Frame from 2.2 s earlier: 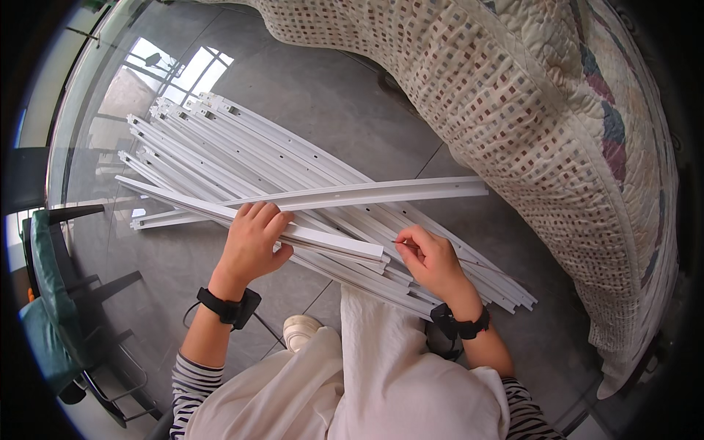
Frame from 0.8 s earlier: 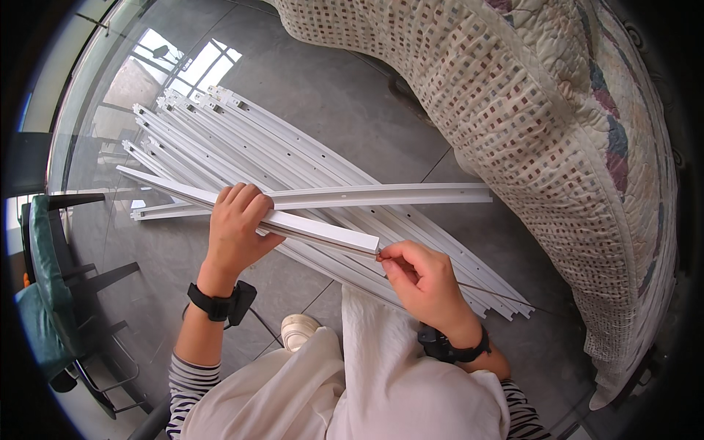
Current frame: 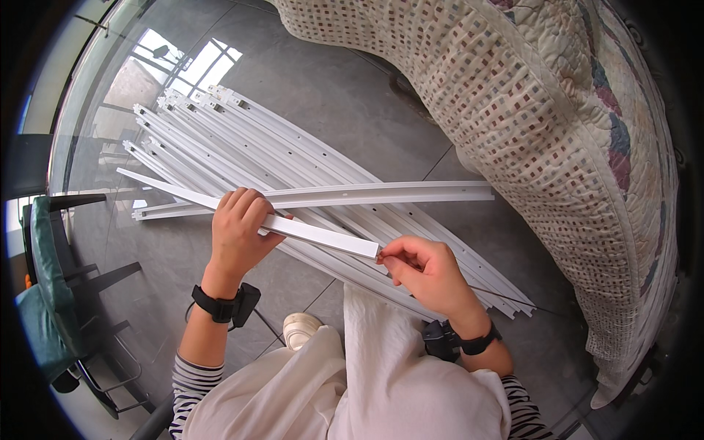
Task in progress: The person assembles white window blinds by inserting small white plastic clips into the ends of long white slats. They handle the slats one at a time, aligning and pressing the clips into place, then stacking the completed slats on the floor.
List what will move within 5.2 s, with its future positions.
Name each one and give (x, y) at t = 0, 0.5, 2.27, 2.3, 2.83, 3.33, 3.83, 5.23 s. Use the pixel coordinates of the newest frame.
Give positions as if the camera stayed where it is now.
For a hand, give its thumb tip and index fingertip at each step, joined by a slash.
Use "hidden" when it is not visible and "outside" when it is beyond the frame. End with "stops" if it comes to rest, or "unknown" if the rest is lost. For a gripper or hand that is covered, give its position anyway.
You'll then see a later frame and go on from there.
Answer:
long white channel slat: (212, 203) (219, 207) (266, 202) (311, 218) (259, 225) (180, 163) hidden hidden
thin copper-colored wire: (477, 288) (492, 288) hidden hidden hidden hidden hidden (486, 290)
left hand: (287, 219)/(264, 216) (291, 225)/(271, 221) (299, 213)/(263, 184) (276, 201)/(232, 178) (196, 181)/(179, 197) unknown
right hand: (384, 261)/(380, 258) (383, 262)/(383, 265) (457, 270)/(456, 258) (460, 274)/(459, 261) (471, 303)/(472, 285) (436, 293)/(431, 279) (432, 295)/(418, 286) (414, 271)/(413, 267)

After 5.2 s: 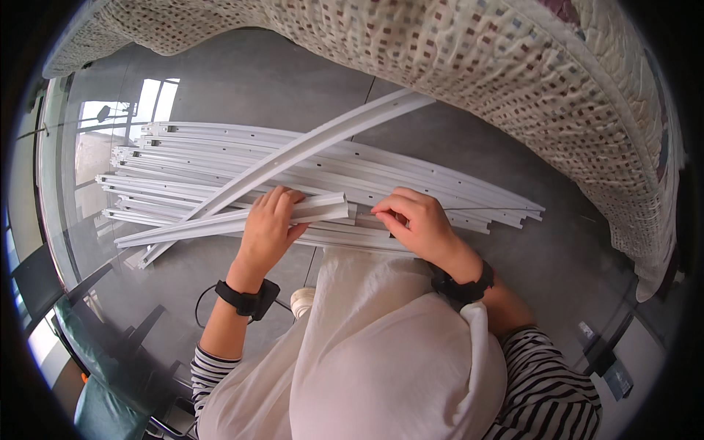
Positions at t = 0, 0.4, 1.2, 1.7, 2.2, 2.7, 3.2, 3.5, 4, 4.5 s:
long white channel slat: (218, 225) (216, 231) (195, 247) (211, 252) (216, 264) (220, 276) (211, 277) (214, 274) (205, 273) (207, 273)
thin copper-colored wire: (468, 209) (450, 212) (441, 214) (452, 207) (455, 218) (454, 223) (421, 228) (431, 233) (440, 228) (448, 223)
left hand: (303, 224)/(300, 199) (285, 226)/(276, 203) (282, 244)/(262, 233) (316, 252)/(304, 224) (300, 263)/(306, 253) (308, 267)/(307, 247) (300, 264)/(292, 237) (298, 261)/(291, 240) (281, 272)/(272, 244) (280, 265)/(272, 238)
right hand: (379, 213)/(376, 209) (370, 215)/(366, 211) (353, 225)/(340, 219) (370, 208)/(364, 203) (371, 212)/(367, 209) (372, 210)/(367, 207) (345, 225)/(340, 225) (353, 229)/(347, 228) (375, 233)/(364, 229) (346, 246)/(343, 242)

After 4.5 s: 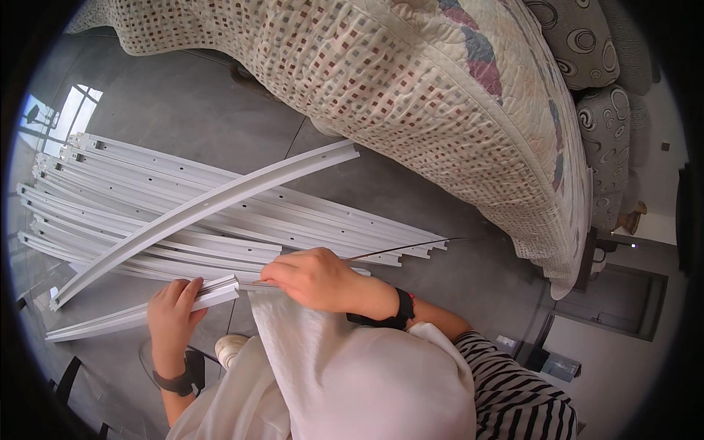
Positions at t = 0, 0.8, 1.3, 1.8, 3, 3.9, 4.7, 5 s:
thin copper-colored wire: (374, 254) (311, 237) (365, 225) (344, 241) (331, 242) stops
right hand: (279, 284)/(276, 279) (216, 393)/(220, 395) (281, 265)/(279, 260) (276, 273)/(273, 272) (262, 276)/(263, 276) stops

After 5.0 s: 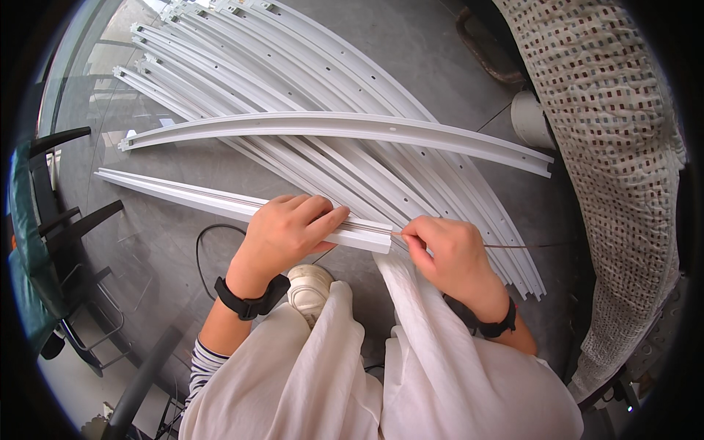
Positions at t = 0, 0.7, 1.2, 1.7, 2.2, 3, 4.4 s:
long white channel slat: (220, 203) (226, 209) (227, 208) (229, 210) (232, 215) (230, 222) (230, 222)
left hand: (333, 246)/(344, 212) (337, 249)/(352, 222) (339, 248)/(353, 222) (340, 253)/(356, 222) (340, 252)/(358, 224) stops
right hand: (412, 239)/(412, 237) (412, 242)/(411, 240) (414, 243)/(413, 242) (413, 244)/(411, 243) (406, 243)/(407, 242) (417, 251)/(419, 251) (418, 245)/(422, 246)

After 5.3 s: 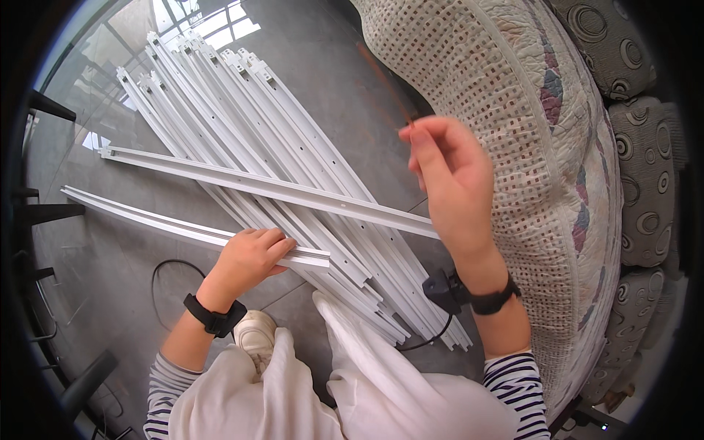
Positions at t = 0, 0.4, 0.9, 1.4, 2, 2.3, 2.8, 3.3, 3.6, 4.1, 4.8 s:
long white channel slat: (181, 230) (183, 233) (193, 233) (196, 242) (200, 243) (198, 245) (213, 252) (259, 266) (274, 257) (355, 294) (366, 303)
thin copper-colored wire: (398, 99) (369, 159) (355, 202) hidden hidden hidden hidden (104, 200) (131, 173) (248, 244) (236, 242)
left hand: (280, 271)/(292, 247) (288, 278)/(296, 257) (284, 275)/(296, 252) (282, 285)/(293, 262) (289, 286)/(303, 264) (295, 288)/(309, 265) (340, 301)/(349, 276) (154, 215)/(148, 226) (192, 208)/(192, 213) (242, 246)/(251, 234) (229, 237)/(227, 236)
right hand: (408, 140)/(404, 136) (408, 141)/(402, 115) (441, 291)/(450, 278) (468, 266)/(465, 261) (426, 243)/(429, 238) (425, 251)/(429, 244) (375, 306)/(372, 280) (465, 321)/(466, 307) (430, 331)/(435, 304) (364, 307)/(362, 281) (362, 321)/(363, 292)

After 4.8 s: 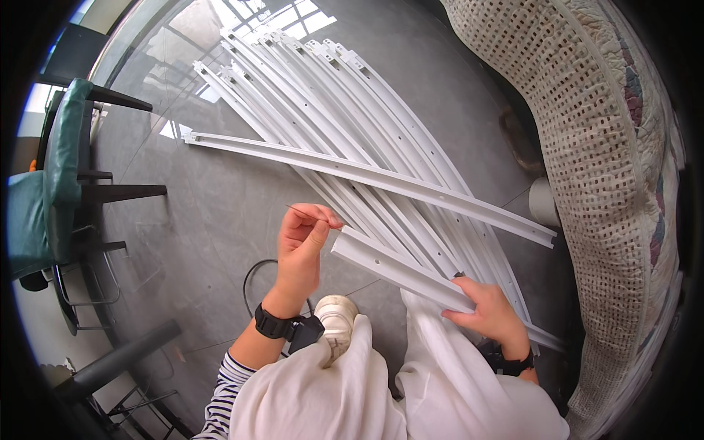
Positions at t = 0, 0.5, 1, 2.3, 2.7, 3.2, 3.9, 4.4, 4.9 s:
long white channel slat: (451, 297) (463, 311) (518, 346) (514, 311) (506, 322) (509, 326) (447, 258) (497, 141) hidden
thin copper-colored wire: (334, 227) (312, 229) (287, 257) (245, 107) (280, 62) (425, 106) (463, 102) stops
left hand: (325, 222)/(322, 220) (246, 189)/(246, 186) (119, 152)/(125, 150) (221, 93)/(228, 93) (274, 54)/(280, 55) (454, 151)/(449, 160) (280, 141)/(285, 137) (237, 95)/(274, 88) (327, 166)/(324, 161)
right hand: (445, 315)/(450, 285) (450, 330)/(451, 305) (502, 359)/(501, 342) (504, 328)/(505, 308) (496, 337)/(497, 319) (493, 339)/(497, 318) (494, 311)/(507, 290) (578, 358)/(602, 350) unknown

